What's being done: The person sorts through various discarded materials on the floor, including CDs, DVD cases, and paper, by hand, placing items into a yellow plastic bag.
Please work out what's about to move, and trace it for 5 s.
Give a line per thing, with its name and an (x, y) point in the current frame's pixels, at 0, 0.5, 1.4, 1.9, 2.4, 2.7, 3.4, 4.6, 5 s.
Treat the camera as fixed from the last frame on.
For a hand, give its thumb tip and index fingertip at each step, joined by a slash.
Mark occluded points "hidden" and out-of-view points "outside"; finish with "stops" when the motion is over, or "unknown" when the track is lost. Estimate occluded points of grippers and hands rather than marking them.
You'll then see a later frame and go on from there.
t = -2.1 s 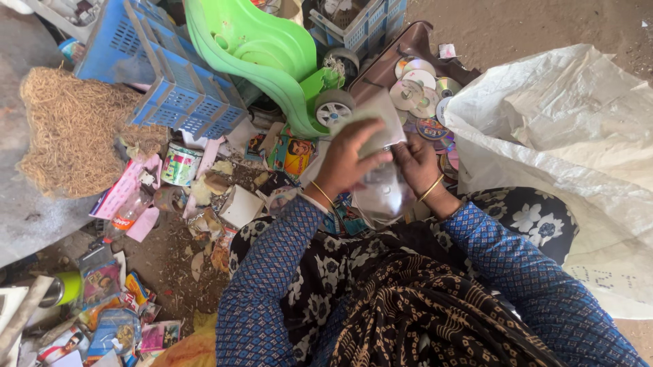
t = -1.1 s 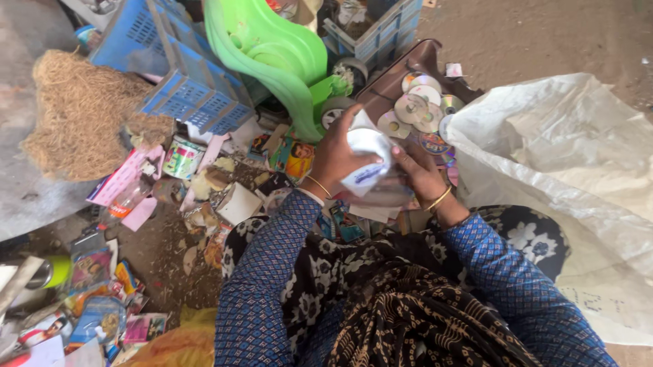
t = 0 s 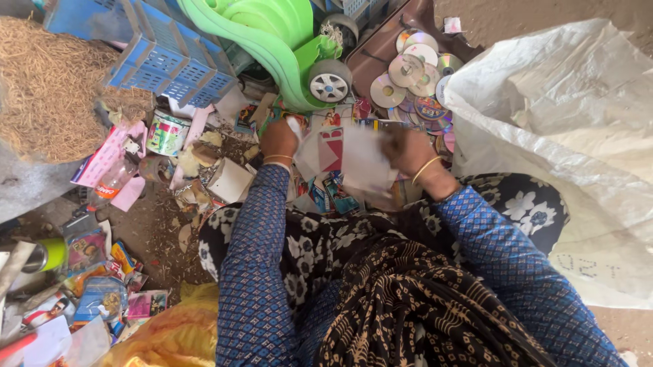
pale blue CD with dark lettering: (294, 127) hidden hidden (422, 95) stops
clear plastic CD sleeve: (362, 161) (323, 165) (195, 357) outside outside outside outside hidden hidden
white translucent CD sleeve: hidden hidden hidden (295, 215) (295, 215) (295, 215) (311, 223) (317, 139) (324, 146)
left hand: (295, 124)/(288, 125) (306, 167)/(323, 142) (243, 360)/(230, 331) outside (277, 189)/(262, 188) (299, 205)/(273, 194) (316, 220)/(311, 220) (311, 135)/(306, 104) (319, 113)/(319, 110)
right hand: (382, 145)/(384, 133) (373, 140)/(376, 130) (382, 153)/(384, 149) (362, 178)/(360, 167) (330, 192)/(331, 182) (332, 205)/(328, 192) (332, 210)/(329, 196) (348, 147)/(342, 142) (352, 150)/(353, 149)

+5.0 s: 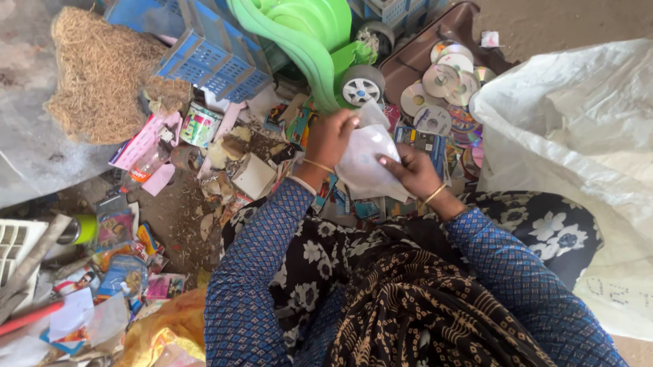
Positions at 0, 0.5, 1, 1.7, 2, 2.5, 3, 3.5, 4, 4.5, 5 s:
white translucent CD sleeve: (369, 155) (369, 170) (366, 156) (354, 158) (349, 164) (360, 162) (381, 145) (427, 139) (392, 140) (353, 166) (361, 190)
CD with dark brown underside: (369, 155) (376, 158) (380, 151) (371, 156) (364, 163) (363, 181) (361, 196) (360, 210) (443, 91) (448, 56) (448, 56)
picture CD with copper underside: (296, 177) (296, 177) (296, 177) (296, 177) (296, 177) (296, 177) (296, 177) (296, 177) (296, 177) (293, 165) (320, 147)
white-backed clear CD sleeve: (296, 177) (296, 177) (296, 177) (296, 177) (296, 177) (296, 177) (296, 177) (296, 177) (296, 177) (293, 165) (320, 147)
left hand: (356, 120)/(355, 117) (379, 148)/(382, 152) (367, 126)/(358, 133) (398, 169)/(400, 164) (400, 192)/(400, 193) (356, 132)/(357, 121) (358, 183)/(355, 166) (359, 221)/(357, 215) (368, 165)/(363, 161) (311, 171)/(306, 171) (313, 121)/(312, 114)
right hand: (385, 158)/(384, 157) (383, 157)/(406, 123) (383, 164)/(391, 131) (392, 158)/(390, 155) (387, 160)/(386, 153) (384, 156)/(380, 152) (399, 142)/(397, 143) (475, 125)/(457, 126) (418, 140)/(427, 126) (395, 167)/(406, 172) (361, 176)/(370, 141)

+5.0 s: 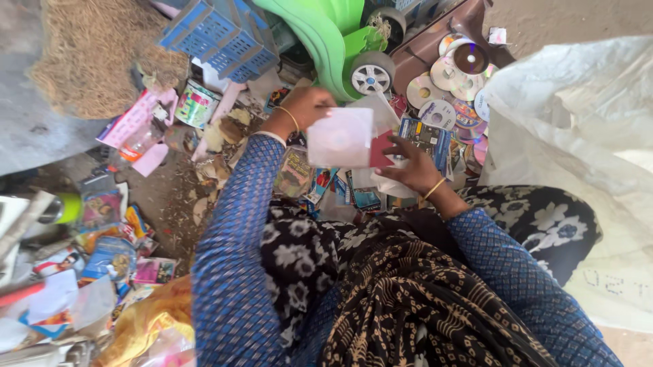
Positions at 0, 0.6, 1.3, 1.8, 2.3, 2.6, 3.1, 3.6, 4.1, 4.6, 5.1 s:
white translucent CD sleeve: (393, 183) (396, 185) (404, 188) (398, 191) (400, 192) (401, 184) (402, 173) (391, 181) (409, 172) (398, 200) (397, 209)
picture CD with copper underside: (341, 138) (380, 146) (392, 134) (375, 153) (385, 157) (401, 116) (395, 120) (407, 139) (319, 102) (439, 80) (470, 65)
white-backed clear CD sleeve: (341, 138) (379, 146) (394, 135) (378, 150) (389, 151) (403, 113) (398, 116) (407, 138) (426, 140) (400, 160) (386, 160)
left hand: (330, 112)/(330, 105) (371, 146)/(371, 107) (386, 139)/(379, 91) (382, 121)/(385, 117) (397, 142)/(390, 143) (344, 87)/(342, 102) (354, 105)/(366, 83) (404, 167)/(402, 137) (307, 104)/(302, 102) (342, 120)/(345, 117) (310, 197)/(300, 180)
right hand: (377, 171)/(388, 137) (389, 162)/(390, 160) (399, 157)/(394, 158) (395, 159)/(395, 158) (395, 154)/(407, 171) (402, 147)/(396, 158) (418, 139)/(422, 159) (406, 146)/(403, 153) (430, 142)/(427, 143) (407, 169)/(412, 175) (390, 174)/(398, 158)

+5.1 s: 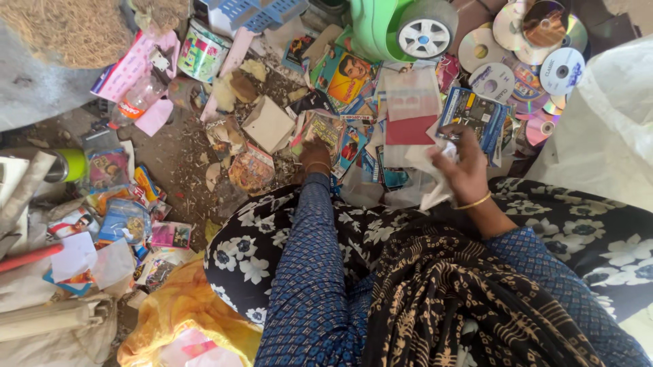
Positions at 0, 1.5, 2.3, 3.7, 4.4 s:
white translucent CD sleeve: (437, 194) (436, 176) (451, 155) (435, 175) (437, 184)
white-backed clear CD sleeve: (443, 153) (424, 156) (444, 140) hidden (427, 168)
DVD paper cover with yellow lettering: (319, 135) (444, 127) (545, 115) (461, 169) (455, 132)
clear DVD cover wrapper: (319, 135) (354, 68) (447, 87) (415, 136) (416, 148)
left hand: (327, 161)/(316, 142) (335, 44)/(333, 29) (412, 93)/(406, 79) (432, 103)/(430, 99) (300, 56)/(291, 51)
right hand: (431, 153)/(442, 133) (432, 132)/(427, 133) (468, 113)/(460, 115) (438, 114)/(441, 123) (445, 126)/(448, 146)

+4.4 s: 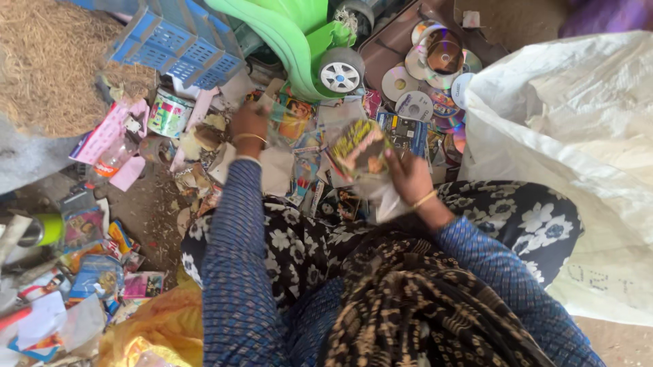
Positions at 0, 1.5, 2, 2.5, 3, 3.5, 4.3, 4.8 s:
white translucent CD sleeve: (391, 205) (381, 200) (388, 198) (392, 192) (401, 216) (392, 196) (388, 197) (395, 204)
white-backed clear CD sleeve: (380, 192) (365, 181) (371, 192) (376, 166) (377, 190) (377, 179) (372, 176) (374, 188)
DVD paper cover with yellow lettering: (360, 151) (366, 128) (363, 133) (389, 118) (372, 128) (353, 135) (357, 137) (360, 146)
clear DVD cover wrapper: (367, 175) (358, 200) (363, 208) (373, 169) (371, 195) (373, 181) (366, 181) (370, 191)
iridescent purple disc: hidden hidden hidden (291, 142) (423, 81) (441, 80) stops
left hand: (263, 109)/(255, 105) (329, 192)/(326, 186) (324, 140)/(324, 133) (277, 138)/(272, 140) (321, 119)/(333, 119) (327, 128)/(326, 123) (327, 119)/(314, 105) (334, 157)/(335, 139)
right hand: (388, 154)/(395, 170) (377, 153)/(375, 147) (374, 157)/(372, 157) (394, 146)/(393, 142) (391, 159)/(386, 144) (375, 149)/(384, 146) (377, 149)/(380, 141) (372, 164)/(382, 163)

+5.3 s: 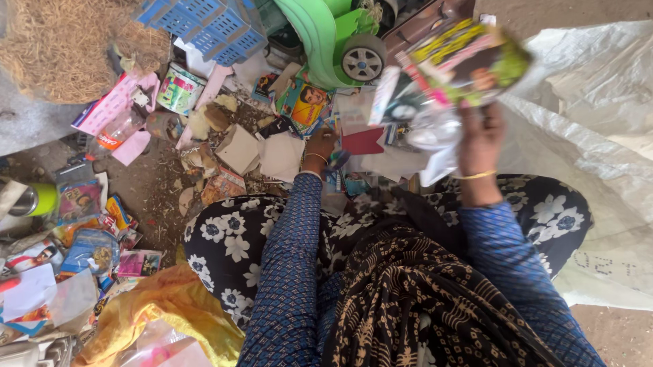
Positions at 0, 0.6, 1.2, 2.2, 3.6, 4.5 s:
white translucent CD sleeve: (439, 166) (501, 175) (514, 160) (430, 181) (192, 332) outside
white-backed clear CD sleeve: (434, 131) (508, 132) (531, 115) (409, 149) (186, 331) outside
DVD paper cover with yellow lettering: (469, 63) (567, 58) (619, 34) (305, 93) (383, 150) (372, 154)
clear DVD cover wrapper: (418, 143) (478, 141) (487, 123) (401, 155) (204, 327) outside
iridescent purple disc: (336, 159) (301, 199) (330, 182) (430, 65) stops
left hand: (339, 131)/(333, 132) (325, 198)/(323, 173) (356, 175)/(342, 138) (304, 116)/(296, 107) (233, 339)/(219, 314) (180, 290)/(163, 287)
right hand: (464, 102)/(469, 87) (562, 104)/(575, 84) (598, 94)/(613, 71) (423, 120)/(430, 114) (391, 137)/(392, 132) (364, 175)/(363, 152)

